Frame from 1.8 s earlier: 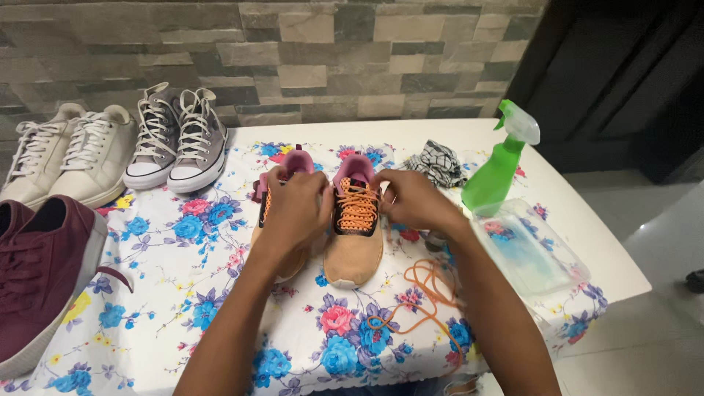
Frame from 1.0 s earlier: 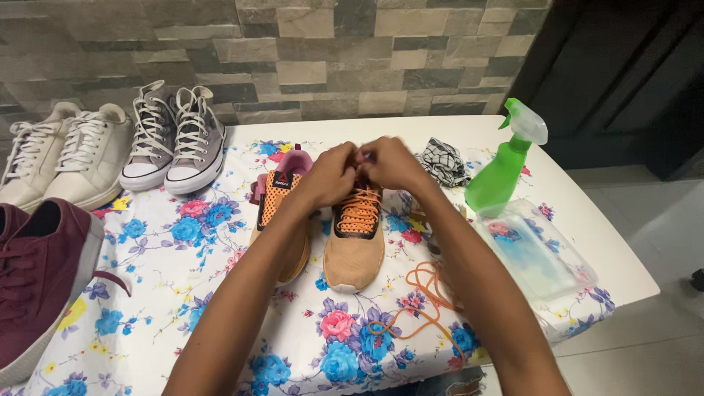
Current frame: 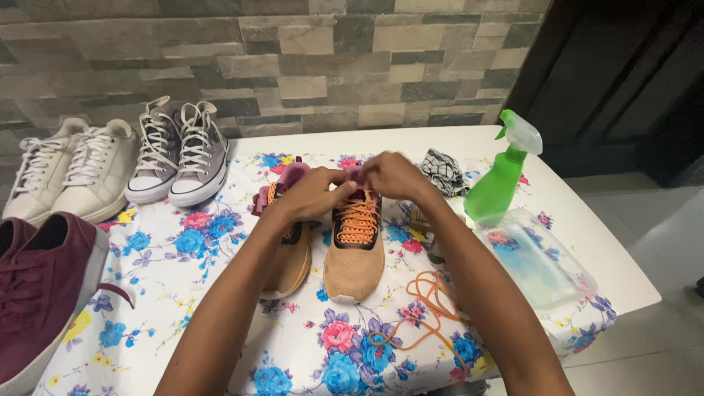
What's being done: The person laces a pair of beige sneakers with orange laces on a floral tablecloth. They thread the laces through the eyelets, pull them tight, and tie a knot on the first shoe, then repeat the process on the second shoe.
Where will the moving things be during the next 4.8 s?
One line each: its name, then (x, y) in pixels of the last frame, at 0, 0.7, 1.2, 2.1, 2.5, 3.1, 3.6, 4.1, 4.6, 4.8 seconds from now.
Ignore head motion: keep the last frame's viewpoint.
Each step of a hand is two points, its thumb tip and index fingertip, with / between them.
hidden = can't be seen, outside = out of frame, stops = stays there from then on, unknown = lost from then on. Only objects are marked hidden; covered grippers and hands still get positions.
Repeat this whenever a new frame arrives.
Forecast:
beige sneaker with orange laces: (354, 238) (355, 237) (355, 236) (360, 232) (375, 211) (330, 207) (355, 203) (372, 199) (387, 194) (368, 185)
left hand: (354, 186)/(351, 197) (372, 192)/(371, 192) (322, 191)/(332, 188) (344, 265)/(336, 236) (394, 250)/(355, 206) (338, 231)/(319, 209) (275, 227)/(267, 199) (301, 219)/(336, 231) (296, 205)/(331, 238) (301, 198)/(294, 213)
right hand: (370, 178)/(356, 189) (383, 231)/(370, 186) (372, 232)/(378, 196) (337, 286)/(385, 198) (407, 270)/(447, 197) (399, 229)/(426, 195) (437, 209)/(438, 190) (402, 229)/(451, 183) (452, 186)/(474, 164) (457, 181)/(460, 167)

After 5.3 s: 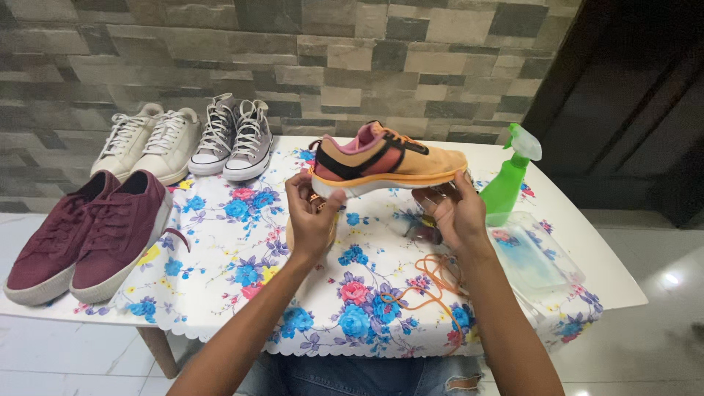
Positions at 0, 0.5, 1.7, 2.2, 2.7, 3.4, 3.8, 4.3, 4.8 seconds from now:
beige sneaker with orange laces: (385, 162) (397, 153) (380, 157) (379, 151) stops
beige sneaker with orange mesh tongue: (297, 220) (297, 220) (297, 220) (297, 220) (326, 198) (343, 200) stops
loose orange shoelace: (431, 282) (431, 282) (431, 282) (431, 282) (431, 282) (431, 283) (415, 238) (377, 174) (320, 154)
left hand: (347, 191)/(314, 177) (332, 153)/(330, 150) (370, 188)/(369, 173) (376, 189)/(379, 182) (340, 211)/(302, 173) (411, 306)/(403, 288) (388, 208)/(384, 207) (286, 163)/(297, 134) (255, 145)/(265, 153)
right hand: (460, 172)/(450, 159) (444, 185)/(460, 163) (377, 196)/(396, 178) (380, 191)/(396, 173) (334, 202)/(336, 204) (431, 284)/(428, 275) (411, 226)/(403, 229) (378, 177)/(374, 181) (367, 165)/(364, 172)

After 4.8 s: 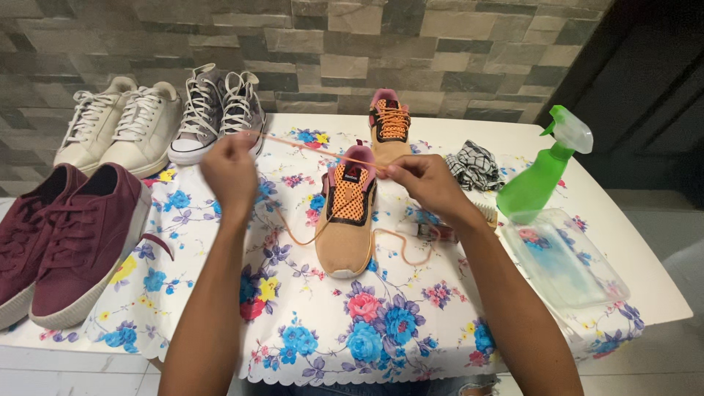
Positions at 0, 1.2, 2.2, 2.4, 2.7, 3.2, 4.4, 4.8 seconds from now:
loose orange shoelace: (324, 154) (307, 167) (331, 240) (335, 239) (344, 239) (350, 240) (356, 240) (345, 241)
left hand: (243, 137)/(257, 146) (256, 174)/(255, 174) (358, 221)/(351, 214) (358, 219)/(353, 215) (354, 218)/(349, 219) (357, 222)/(357, 216) stops
right hand: (384, 164)/(378, 173) (488, 146)/(480, 170) (377, 219)/(366, 204) (378, 213)/(366, 208) (375, 221)/(368, 218) (378, 213)/(373, 213) (374, 220)/(371, 222) (367, 218)/(366, 219)

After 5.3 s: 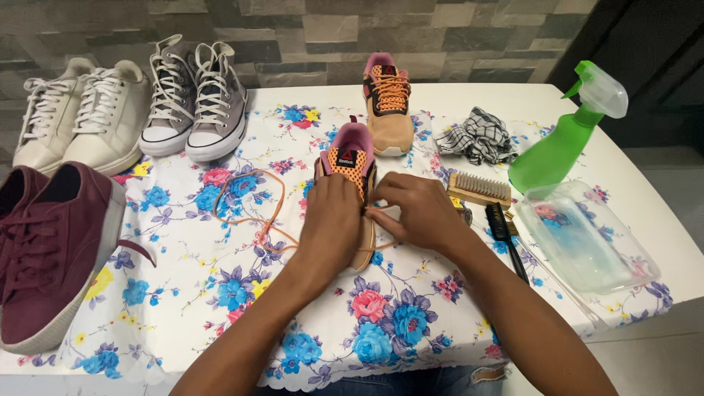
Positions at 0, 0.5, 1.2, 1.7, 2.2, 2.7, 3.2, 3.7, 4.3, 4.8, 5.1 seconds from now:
beige sneaker with orange mesh tongue: (349, 192) (343, 199) (340, 199) (340, 199) (340, 200) (341, 199) (341, 199) (339, 200) (340, 200) (337, 196) (339, 204)
loose orange shoelace: (269, 215) (317, 251) (303, 249) (301, 250) (302, 251) (299, 250) (292, 250) (274, 225) (284, 217) (292, 239) (276, 266)
left hand: (353, 206)/(351, 198) (321, 183)/(316, 184) (312, 207)/(315, 204) (315, 207)/(319, 204) (317, 207)/(320, 204) (318, 209)/(321, 204) (319, 206)/(322, 202) (232, 190)/(241, 183) (213, 193)/(216, 186) (303, 199)/(307, 199) (326, 193)/(329, 192)
right hand: (369, 209)/(370, 200) (333, 188)/(327, 169) (339, 202)/(347, 200) (337, 198)/(341, 200) (331, 194)/(332, 198) (327, 198)/(335, 201) (328, 198)/(332, 197) (328, 207)/(330, 197) (335, 227)/(330, 196) (333, 257)/(339, 252) (362, 226)/(353, 201)

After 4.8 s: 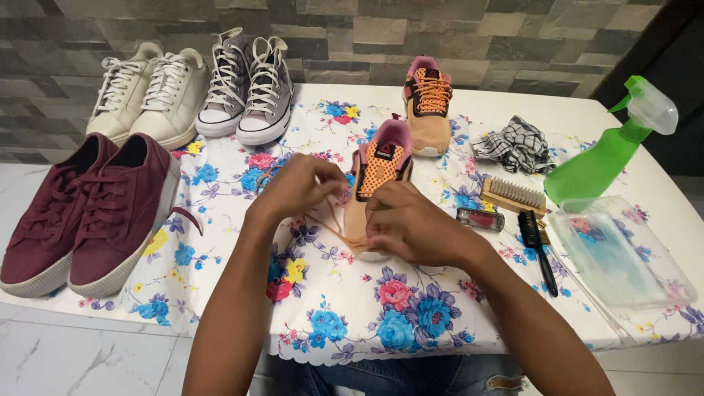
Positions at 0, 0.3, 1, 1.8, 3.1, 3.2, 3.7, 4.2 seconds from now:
beige sneaker with orange mesh tongue: (377, 187) (381, 194) (388, 194) (388, 194) (388, 194) (388, 194) (388, 194) (398, 197)
loose orange shoelace: (330, 223) (317, 245) (335, 221) (313, 216) (427, 258) (427, 259) (451, 209) (448, 268)
left hand: (343, 187)/(347, 188) (367, 183)/(370, 182) (331, 160)/(338, 174) (326, 153)/(336, 144) (398, 175)/(416, 165) (408, 180)/(426, 174) (392, 197)/(390, 199) (370, 213)/(370, 209)
right hand: (368, 244)/(374, 240) (405, 214)/(397, 190) (422, 197)/(412, 186) (355, 263)/(344, 260) (426, 174)/(416, 172) (429, 169)/(419, 168) (469, 122)/(462, 111) (400, 172)/(390, 170)

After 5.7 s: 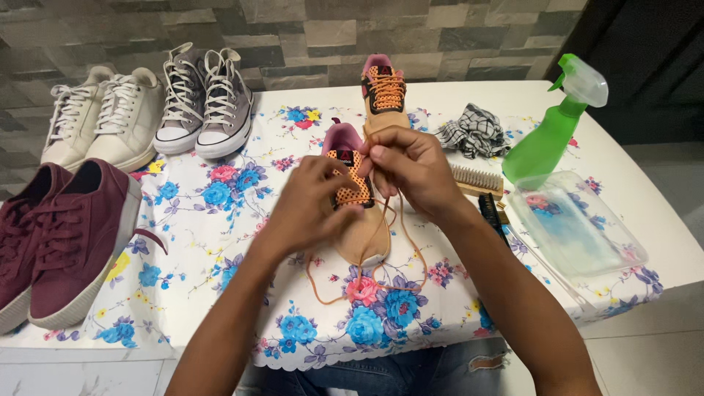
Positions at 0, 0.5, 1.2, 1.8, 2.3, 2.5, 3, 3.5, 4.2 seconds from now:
loose orange shoelace: (391, 231) (402, 157) (414, 212) (396, 238) (394, 244) (394, 243) (415, 172) (434, 243) (411, 267)
left hand: (362, 209)/(357, 191) (353, 219)/(352, 230) (431, 285)/(452, 282) (403, 283)/(389, 259) (354, 132)/(359, 130) (354, 133)/(359, 138) (406, 190)/(424, 205) (470, 322)/(463, 317) (347, 217)/(336, 220)
right hand: (374, 151)/(364, 148) (450, 64)/(443, 56) (391, 117)/(384, 121) (367, 139)/(361, 137) (359, 155)/(353, 152) (364, 147)/(356, 147) (436, 88)/(428, 85) (367, 147)/(363, 151) (344, 179)/(336, 181)

